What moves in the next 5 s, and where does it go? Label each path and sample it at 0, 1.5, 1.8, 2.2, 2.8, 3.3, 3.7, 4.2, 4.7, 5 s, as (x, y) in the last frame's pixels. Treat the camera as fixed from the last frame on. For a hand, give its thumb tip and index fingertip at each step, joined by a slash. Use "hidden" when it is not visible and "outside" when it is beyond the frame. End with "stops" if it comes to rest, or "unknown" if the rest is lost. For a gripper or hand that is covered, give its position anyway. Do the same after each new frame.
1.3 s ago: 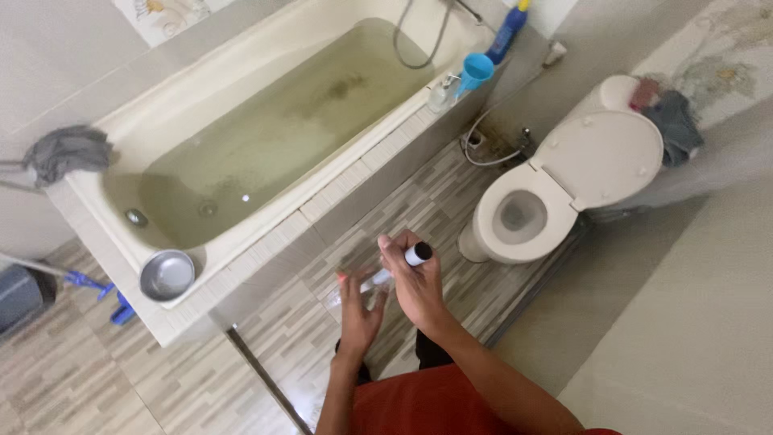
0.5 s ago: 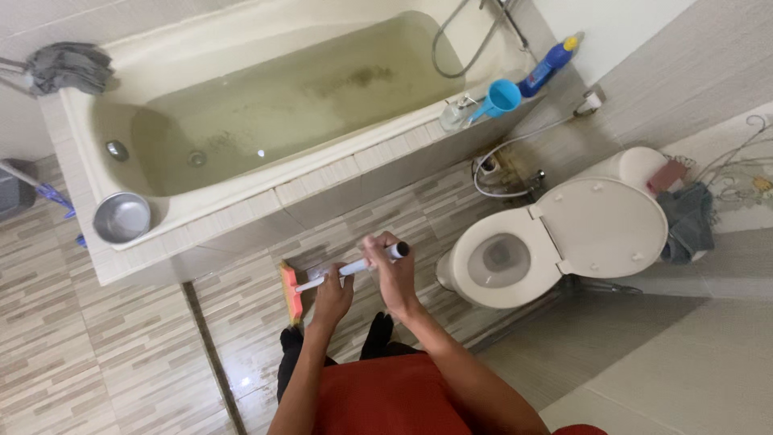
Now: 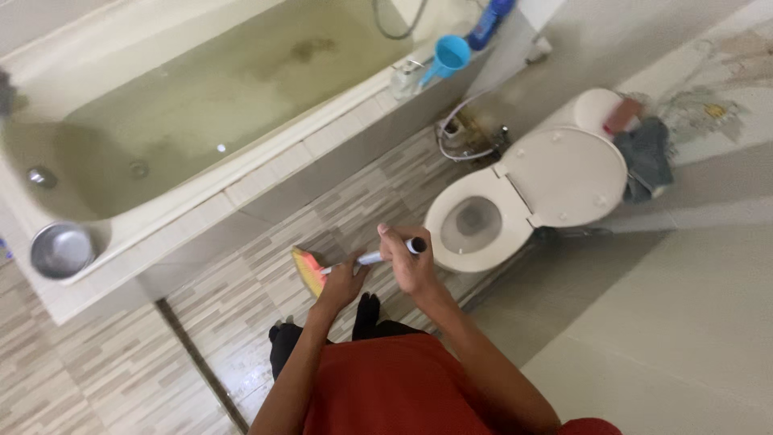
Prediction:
long-handled floor brush with orange head: (354, 263) (263, 299) (244, 315) (279, 296) (313, 285) (266, 306) (233, 301) (265, 271) (284, 251) (286, 259)
left hand: (367, 268)/(361, 253) (291, 299)/(270, 286) (265, 309)/(246, 300) (302, 294)/(286, 280) (350, 290)/(333, 264) (297, 286)/(286, 271) (264, 291)/(252, 279) (302, 265)/(301, 248) (328, 264)/(320, 236) (320, 258)/(314, 239)
right hand: (385, 226)/(396, 260) (292, 301)/(294, 318) (294, 278)/(293, 306) (328, 267)/(323, 296) (320, 338)/(335, 341) (303, 334)/(304, 356) (284, 267)/(273, 295) (275, 281)/(270, 309) (235, 298)/(245, 316) (307, 264)/(292, 299)

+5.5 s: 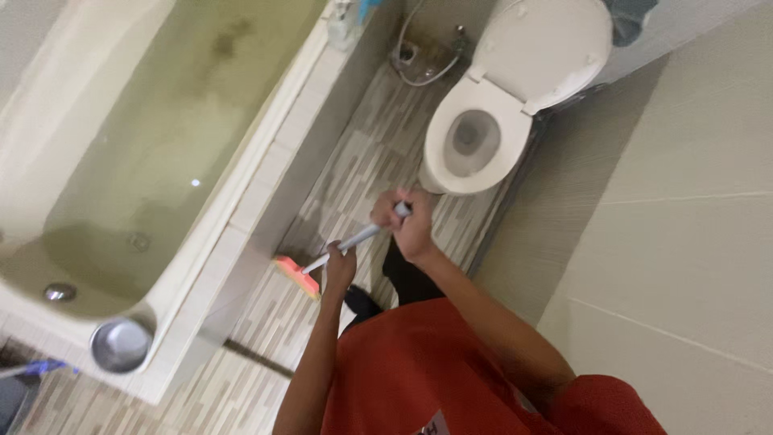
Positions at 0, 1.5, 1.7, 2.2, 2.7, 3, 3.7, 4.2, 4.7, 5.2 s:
long-handled floor brush with orange head: (344, 245) (291, 280) (257, 344) (238, 430) (247, 410) (260, 350) (280, 311) (268, 342) (269, 344) (304, 303)
left hand: (354, 243)/(338, 242) (323, 267)/(313, 258) (297, 311)/(283, 306) (276, 374)/(256, 380) (288, 359)/(267, 363) (298, 317)/(280, 312) (325, 279)/(310, 263) (300, 310)/(282, 302) (296, 316)/(276, 312) (326, 282)/(307, 276)
right hand: (404, 187)/(404, 220) (293, 251)/(312, 281) (225, 334)/(251, 359) outside outside (228, 419)/(257, 415) (258, 374)/(289, 374) (237, 384)/(260, 393) (280, 323)/(295, 341) (324, 293)/(334, 319)

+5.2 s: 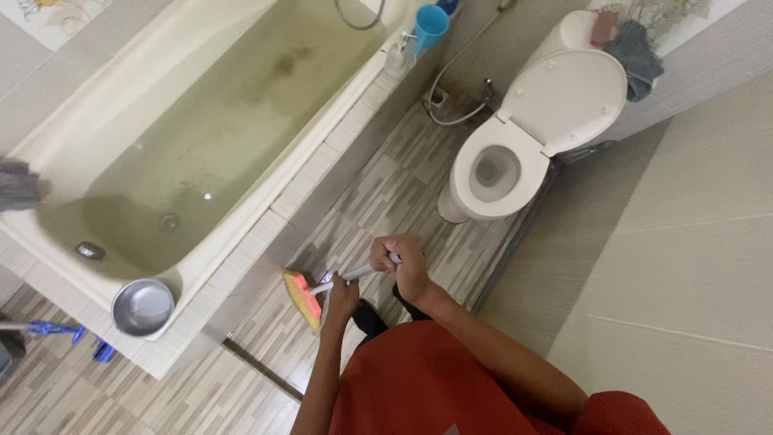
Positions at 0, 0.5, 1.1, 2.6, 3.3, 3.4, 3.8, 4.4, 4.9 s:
long-handled floor brush with orange head: (345, 277) (366, 254) (343, 266) (369, 244) (352, 268) (350, 274) (319, 310) (268, 368) (312, 317)
left hand: (356, 274)/(336, 269) (368, 258)/(356, 249) (354, 266)/(337, 255) (387, 242)/(389, 233) (373, 261)/(367, 240) (368, 265)/(359, 245) (333, 300)/(325, 297) (292, 341)/(277, 341) (337, 299)/(320, 294)
right hand: (393, 240)/(396, 268) (404, 237)/(413, 259) (368, 262)/(379, 284) (391, 261)/(402, 276) (389, 280)/(406, 297) (386, 277)/(399, 297) (319, 277)/(341, 295) (279, 301)/(299, 317) (358, 275)/(370, 291)

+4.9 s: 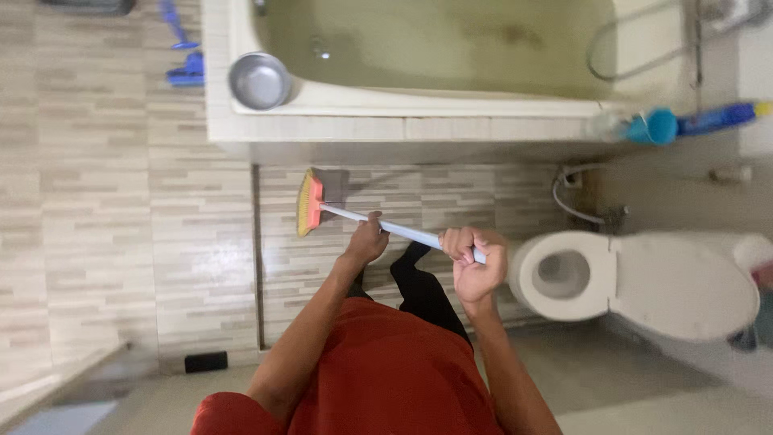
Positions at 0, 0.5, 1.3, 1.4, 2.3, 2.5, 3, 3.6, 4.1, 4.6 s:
long-handled floor brush with orange head: (377, 224) (455, 239) (499, 251) (497, 250) (584, 314) (582, 322) (626, 373) outside outside outside
left hand: (385, 230)/(376, 213) (446, 246)/(448, 232) (471, 259)/(470, 244) (470, 258)/(468, 243) (523, 307)/(540, 286) (523, 304)/(534, 285) (507, 279)/(506, 269) (519, 317)/(518, 310) outside outside
right hand: (485, 240)/(475, 259) (510, 293)/(506, 305) (666, 326)/(620, 341) (660, 319)/(615, 334) (670, 372)/(656, 384) (670, 391)/(647, 390) (615, 389)/(622, 401) outside outside outside

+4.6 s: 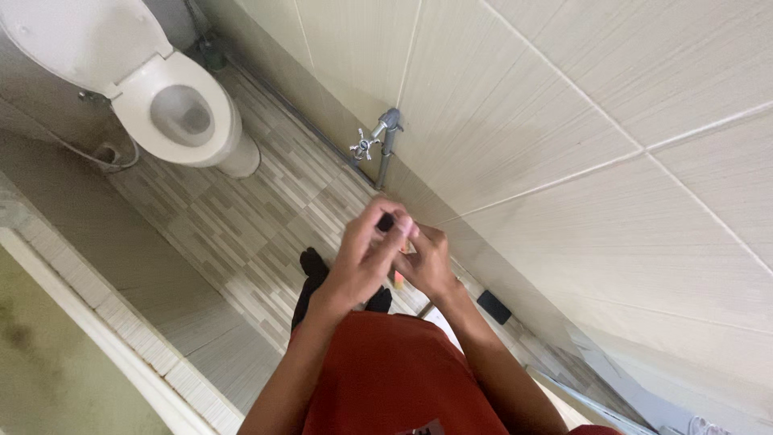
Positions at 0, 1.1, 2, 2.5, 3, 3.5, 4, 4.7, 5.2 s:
long-handled floor brush with orange head: (396, 242) (407, 269) (334, 222) (281, 185) (117, 100) (150, 131) (222, 169) (233, 163) (203, 154)
left hand: (407, 224)/(409, 225) (402, 260)/(393, 295) (298, 161)/(301, 193) (221, 110)/(215, 147) (107, 72)/(107, 112) (44, 66)/(66, 99) (123, 107)/(129, 146) (163, 90)/(169, 132) (159, 86)/(149, 133)
right hand: (385, 239)/(388, 225) (392, 284)/(399, 280) (339, 241)/(344, 226) (299, 203)/(312, 194) (176, 95)/(157, 111) (190, 169)/(197, 175) (268, 205)/(278, 216) (260, 192)/(268, 196) (222, 189)/(232, 171)

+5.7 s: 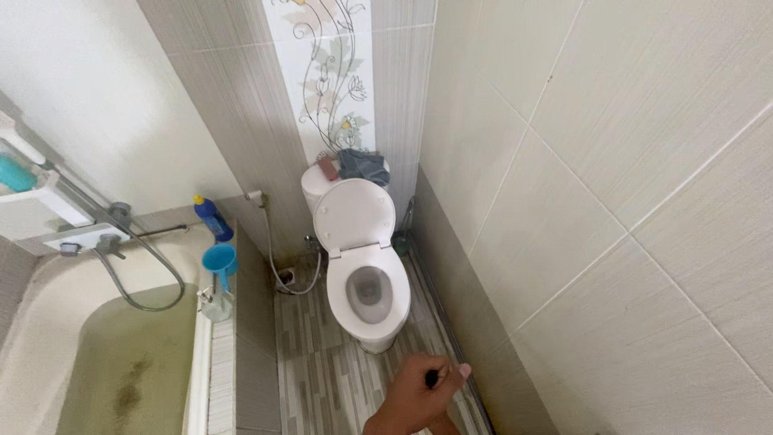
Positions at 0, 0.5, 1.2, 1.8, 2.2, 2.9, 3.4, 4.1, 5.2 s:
long-handled floor brush with orange head: (430, 382) (426, 395) (442, 389) (468, 391) (502, 411) (499, 384) (466, 325) (476, 343) (462, 371)
left hand: (466, 370)/(427, 391) (458, 366)/(423, 383) (488, 386)/(455, 403) outside (487, 387)/(488, 376) (500, 398)/(496, 388) (463, 327)/(457, 318) (474, 349)/(464, 337) (462, 387)/(459, 362)
right hand: (398, 384)/(406, 376) (422, 393)/(419, 397) (446, 400)/(436, 391) (470, 403)/(469, 389) outside outside (492, 369)/(499, 386) (500, 371)/(512, 383) (492, 409)/(498, 427)

